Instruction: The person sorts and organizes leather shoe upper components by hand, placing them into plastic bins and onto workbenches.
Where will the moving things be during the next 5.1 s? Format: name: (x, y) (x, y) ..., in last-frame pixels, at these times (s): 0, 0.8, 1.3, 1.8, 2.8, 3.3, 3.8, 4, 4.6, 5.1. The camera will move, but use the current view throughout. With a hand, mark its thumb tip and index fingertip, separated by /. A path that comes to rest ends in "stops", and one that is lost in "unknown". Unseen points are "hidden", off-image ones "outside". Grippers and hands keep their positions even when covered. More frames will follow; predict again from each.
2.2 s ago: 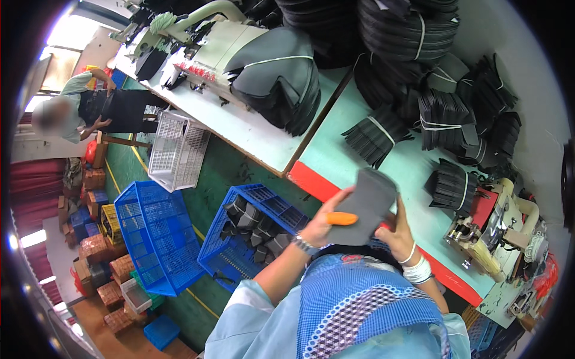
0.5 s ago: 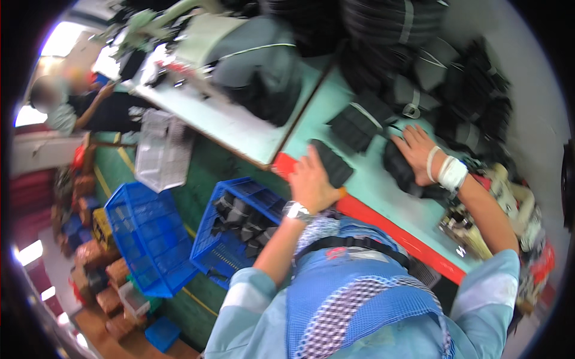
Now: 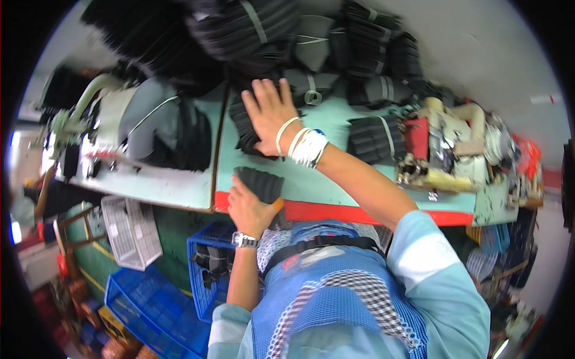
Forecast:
stack of black leather pieces: (262, 187) (271, 189) (270, 198) (297, 186) (265, 192) (265, 196) (272, 196) (268, 195) (269, 199) (272, 199)
tied bundle of black leather pieces: (376, 139) (318, 117) (326, 131) stops
left hand: (275, 201)/(231, 178) (283, 207)/(242, 178) (267, 192)/(246, 193) (305, 194)/(257, 177) (278, 193)/(238, 189) (272, 192)/(241, 190) (280, 191)/(247, 188) (276, 192)/(245, 189) (277, 194)/(244, 187) (272, 186)/(247, 189)
right hand: (260, 142)/(249, 94) (314, 140)/(328, 113) (285, 202)/(295, 195) (318, 183)/(306, 187) (285, 214)/(293, 199) (281, 206)/(296, 186) (284, 200)/(303, 183) (281, 200)/(301, 181) (292, 201)/(307, 186) (289, 187)/(289, 193)

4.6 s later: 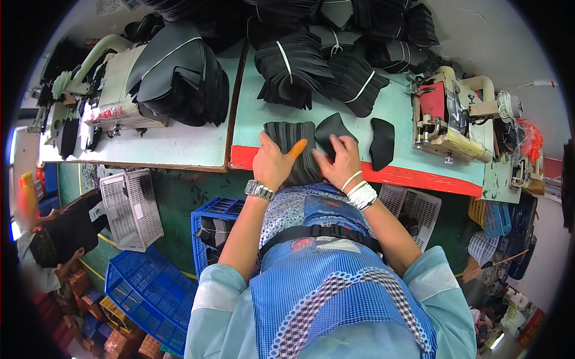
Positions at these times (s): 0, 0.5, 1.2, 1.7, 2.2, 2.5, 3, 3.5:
stack of black leather pieces: (292, 151) (294, 152) (296, 137) (307, 150) (293, 198) (285, 205) (271, 215) outside
left hand: (301, 145)/(265, 139) (296, 136)/(267, 142) (305, 135)/(271, 127) (289, 153)/(275, 134) (291, 209)/(261, 171) (278, 213)/(247, 176) (276, 230)/(258, 201) (239, 219)/(230, 205)
right hand: (317, 153)/(331, 139) (313, 139)/(311, 147) (383, 132)/(385, 119) (323, 172)/(310, 155) (308, 209)/(291, 179) (295, 224)/(287, 183) (287, 236)/(282, 195) outside

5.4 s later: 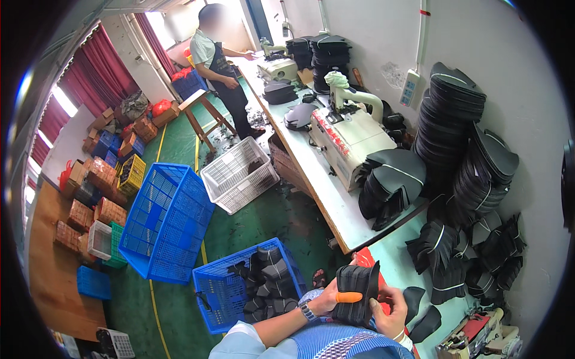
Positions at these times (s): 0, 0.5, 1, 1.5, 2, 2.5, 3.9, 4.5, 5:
stack of black leather pieces: (358, 293) (371, 289) (365, 272) (367, 271) (396, 287) (389, 308) (385, 290) (388, 304) (393, 300)
left hand: (354, 294)/(355, 259) (369, 280)/(375, 268) (370, 268)/(379, 261) (370, 260)/(378, 258) (397, 292)/(400, 273) (393, 311)/(396, 292) (392, 290)/(396, 285) (397, 298)/(401, 291) (401, 292)/(398, 284)
right hand: (369, 304)/(379, 284) (386, 292)/(383, 297) (371, 277)/(380, 279) (398, 298)/(410, 289) (396, 303)/(407, 297) (401, 320)/(404, 321) (400, 306)/(409, 300) (397, 313)/(398, 306) (400, 306)/(412, 306)

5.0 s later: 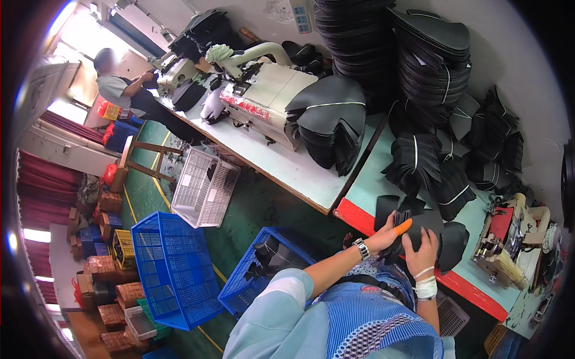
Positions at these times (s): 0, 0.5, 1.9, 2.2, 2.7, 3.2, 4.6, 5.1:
stack of black leather pieces: (402, 233) (365, 220) (371, 221) (367, 231) (387, 268) (425, 261) (397, 298) (407, 313)
left hand: (405, 222)/(399, 213) (373, 212)/(377, 216) (376, 206)/(379, 208) (378, 219)/(375, 214) (401, 262)/(400, 238) (442, 265)/(443, 229) (407, 284)/(411, 285) (410, 302)/(423, 299)
right hand: (411, 238)/(424, 230) (416, 241)/(425, 235) (413, 226)/(423, 223) (461, 254)/(471, 246) (432, 279)/(436, 273) (431, 271)/(434, 263) (458, 287)/(465, 276) (427, 300)/(431, 285)

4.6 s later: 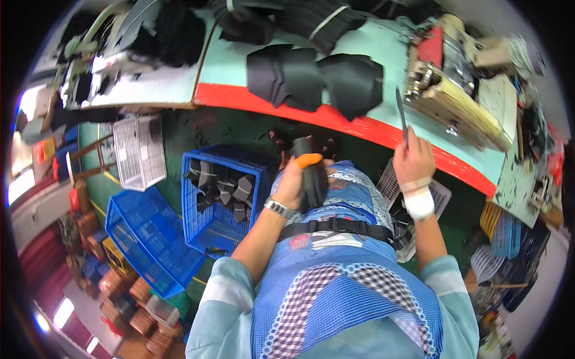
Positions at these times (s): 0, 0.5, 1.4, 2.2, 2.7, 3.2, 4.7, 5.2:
stack of black leather pieces: (310, 175) (314, 191) (313, 172) (295, 154) (265, 131) (245, 116) (265, 75) (265, 75)
left hand: (312, 153)/(326, 154) (303, 173)/(340, 167) (313, 169)/(304, 123) (284, 154)/(287, 124) (263, 131)/(254, 97) (244, 117)/(243, 87) (331, 120)/(326, 106) (243, 123)/(232, 112)
right hand: (399, 144)/(403, 127) (340, 165)/(340, 143) (345, 170)/(338, 150) (373, 98)/(374, 93) (285, 136)/(283, 124) (266, 112)/(273, 100) (351, 93)/(347, 86) (343, 91)/(361, 76)

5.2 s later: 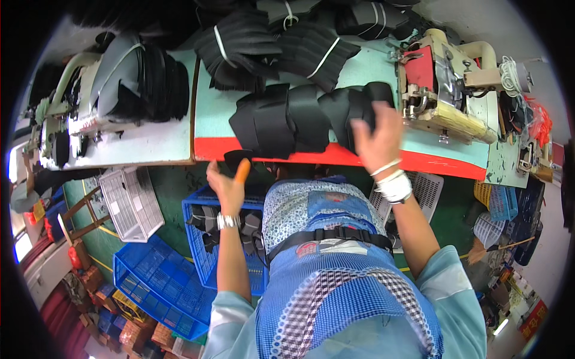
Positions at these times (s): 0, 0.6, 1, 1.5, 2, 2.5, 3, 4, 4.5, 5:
stack of black leather pieces: (274, 121) (237, 132) (237, 149) (230, 202) (269, 237) (292, 207) (283, 204) (280, 206) (281, 209) (277, 222)
few loose black leather pieces: hidden hidden hidden hidden (272, 143) (272, 143) (270, 144) (277, 147) (275, 152) (280, 187)
left hand: (250, 169)/(235, 159) (251, 144)/(238, 151) (246, 157)/(249, 154) (220, 209)/(223, 184) (284, 244)/(277, 235) (305, 229)/(297, 214) (298, 217)/(290, 206) (297, 218)/(293, 212) (297, 224)/(289, 215) (287, 226)/(284, 220)
right hand: (350, 127)/(365, 109) (265, 142)/(275, 119) (249, 143)/(259, 130) (264, 136)/(264, 138) (325, 193)/(329, 189) (308, 151)/(305, 143) (290, 139)/(281, 128) (297, 145)/(293, 141) (292, 144)/(288, 136) (312, 183)/(314, 177)

